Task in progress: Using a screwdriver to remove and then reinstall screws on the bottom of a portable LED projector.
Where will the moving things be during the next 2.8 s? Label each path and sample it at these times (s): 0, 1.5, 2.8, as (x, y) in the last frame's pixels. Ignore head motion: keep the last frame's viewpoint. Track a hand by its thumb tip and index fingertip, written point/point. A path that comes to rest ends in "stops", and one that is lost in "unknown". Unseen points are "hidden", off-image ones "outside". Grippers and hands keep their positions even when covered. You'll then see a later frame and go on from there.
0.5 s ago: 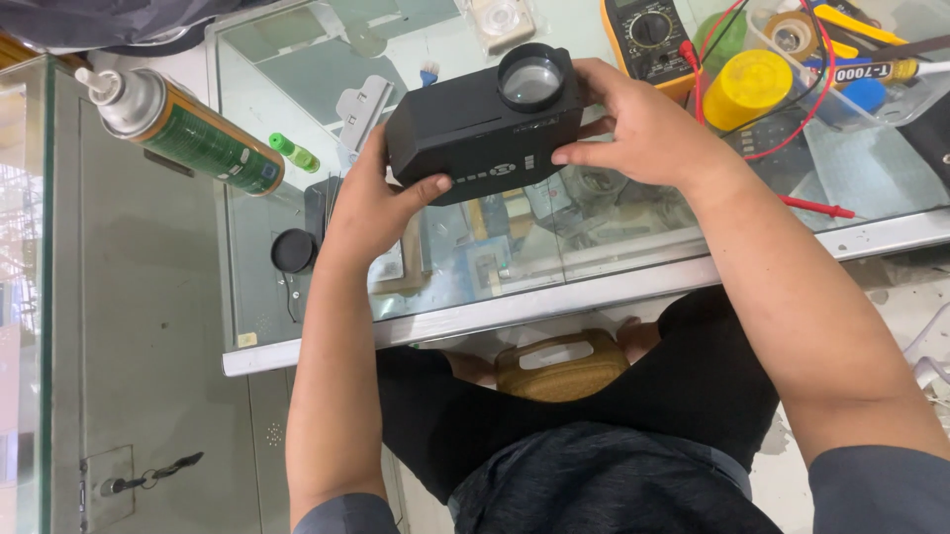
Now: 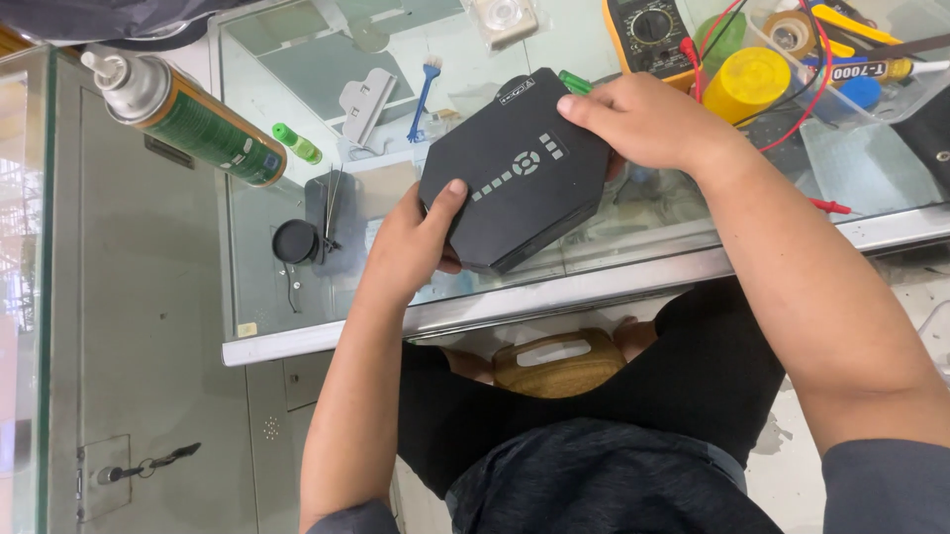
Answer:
black portable LED projector: (515, 172) (500, 177) (520, 147)
green-handled screwdriver: (580, 86) (602, 89) (594, 86)
left hand: (455, 182)/(459, 206) (456, 179)/(459, 195) (487, 188)/(486, 199)
right hand: (562, 103)/(595, 155) (611, 147)/(602, 132) (606, 91)/(617, 111)

